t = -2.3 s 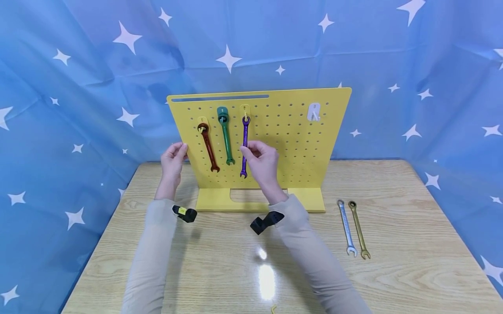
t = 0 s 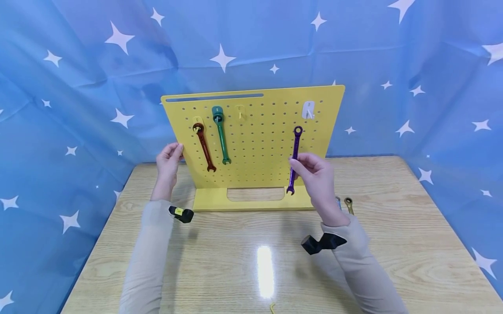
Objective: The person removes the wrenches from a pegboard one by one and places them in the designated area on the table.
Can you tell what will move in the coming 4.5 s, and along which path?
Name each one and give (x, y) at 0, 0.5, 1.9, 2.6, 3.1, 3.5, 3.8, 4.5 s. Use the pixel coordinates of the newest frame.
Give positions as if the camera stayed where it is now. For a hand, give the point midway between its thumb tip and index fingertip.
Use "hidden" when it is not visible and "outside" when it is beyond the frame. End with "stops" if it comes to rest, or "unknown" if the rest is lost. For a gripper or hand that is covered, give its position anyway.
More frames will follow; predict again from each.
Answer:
purple wrench: (295, 160) (322, 173) (378, 216) (373, 228) stops
right hand: (296, 160) (324, 173) (381, 215) (376, 227) (375, 228) (375, 230) stops

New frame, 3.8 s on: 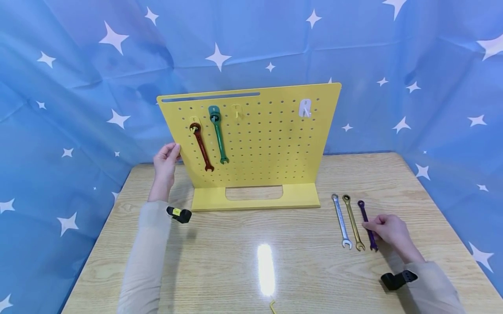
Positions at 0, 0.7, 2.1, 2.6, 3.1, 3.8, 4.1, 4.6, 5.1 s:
right hand: (375, 229) (375, 229) (334, 192) (313, 183) (291, 175) (265, 167) (253, 163) (234, 152) (224, 144)

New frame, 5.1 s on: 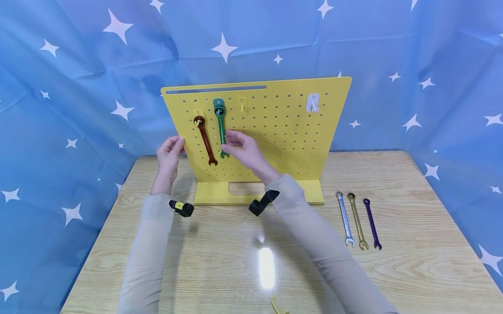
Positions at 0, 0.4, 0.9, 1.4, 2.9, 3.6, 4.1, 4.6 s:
green wrench: (222, 133) (217, 134) (219, 137) (219, 142) (225, 150) (251, 157) (269, 162) (292, 171)
right hand: (229, 139) (224, 140) (225, 142) (224, 147) (230, 155) (256, 163) (274, 169) (297, 176)

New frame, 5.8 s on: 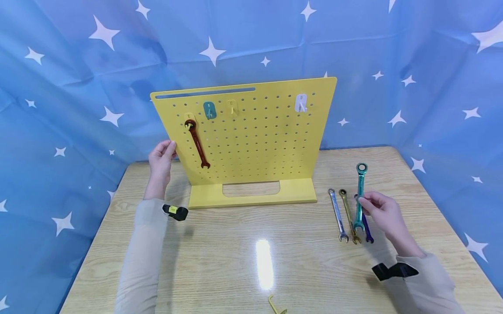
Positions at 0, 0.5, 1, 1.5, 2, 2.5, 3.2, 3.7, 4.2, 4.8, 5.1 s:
green wrench: (360, 197) (376, 212) (378, 215) stops
right hand: (367, 198) (383, 213) (385, 215) (385, 217) (386, 221) (385, 215) (360, 187) (341, 176) (320, 170) (296, 162) (283, 159)

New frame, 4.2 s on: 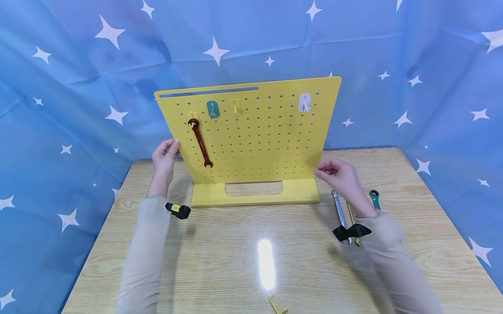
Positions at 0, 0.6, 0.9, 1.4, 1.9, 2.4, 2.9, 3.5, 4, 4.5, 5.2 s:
dark red wrench: (201, 143) (201, 143) (201, 143) (201, 143) (201, 143) (201, 143) (198, 143) (196, 147) (198, 151) (195, 156) (195, 160)
right hand: (323, 171) (299, 162) (286, 159) (260, 158) (234, 153) (214, 141) (205, 139) (201, 147) (201, 149) (198, 153) (197, 157)

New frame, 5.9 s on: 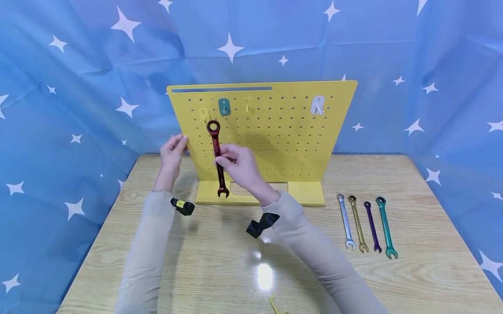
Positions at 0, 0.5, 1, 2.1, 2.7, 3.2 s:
dark red wrench: (219, 160) (237, 159) (257, 159) (306, 162) (331, 171) (356, 178)
right hand: (221, 157) (240, 156) (260, 157) (309, 160) (335, 167) (360, 174)

